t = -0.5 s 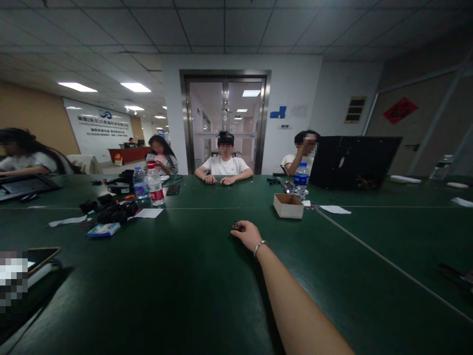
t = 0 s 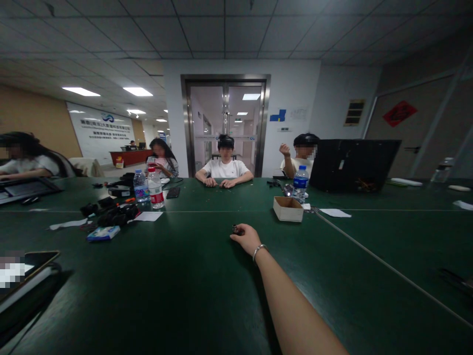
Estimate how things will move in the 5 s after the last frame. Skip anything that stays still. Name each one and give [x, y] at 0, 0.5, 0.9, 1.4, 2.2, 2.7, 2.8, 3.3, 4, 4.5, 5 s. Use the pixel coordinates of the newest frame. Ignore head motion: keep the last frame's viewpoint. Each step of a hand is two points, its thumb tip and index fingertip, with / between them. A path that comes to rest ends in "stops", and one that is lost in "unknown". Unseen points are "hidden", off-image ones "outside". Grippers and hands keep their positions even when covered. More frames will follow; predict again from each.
small black camera mount with silver screw: [237, 230] [235, 227] [237, 229] [231, 227] stops
right hand: [231, 237]/[233, 230] [231, 234]/[232, 229] [231, 232]/[229, 227] [229, 230]/[228, 225] [231, 229]/[232, 222] [230, 230]/[231, 222] [230, 230]/[231, 223] [230, 228]/[231, 224] [230, 225]/[231, 225] stops

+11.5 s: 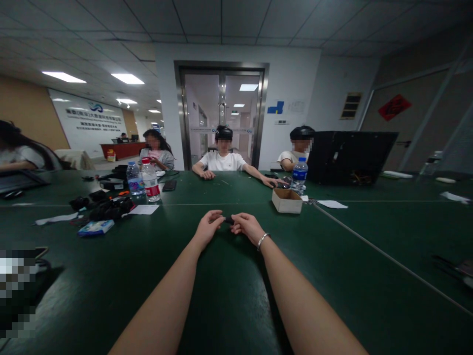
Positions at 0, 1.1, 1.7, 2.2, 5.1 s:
left hand: [224, 219]/[222, 213] [225, 220]/[225, 218] [225, 218]/[220, 222] [226, 219]/[221, 224] [228, 230]/[227, 224]
right hand: [231, 217]/[232, 220] [220, 233]/[228, 230] [220, 232]/[224, 230] [221, 232]/[223, 226] unknown

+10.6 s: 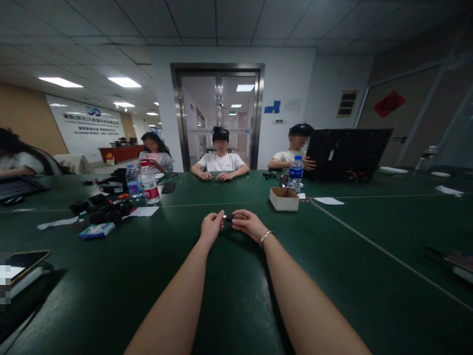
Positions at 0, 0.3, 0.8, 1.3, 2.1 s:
right hand: [232, 222]/[234, 214] [233, 222]/[235, 214] [234, 219]/[235, 214] [235, 212]/[236, 214] [234, 210]/[234, 219]

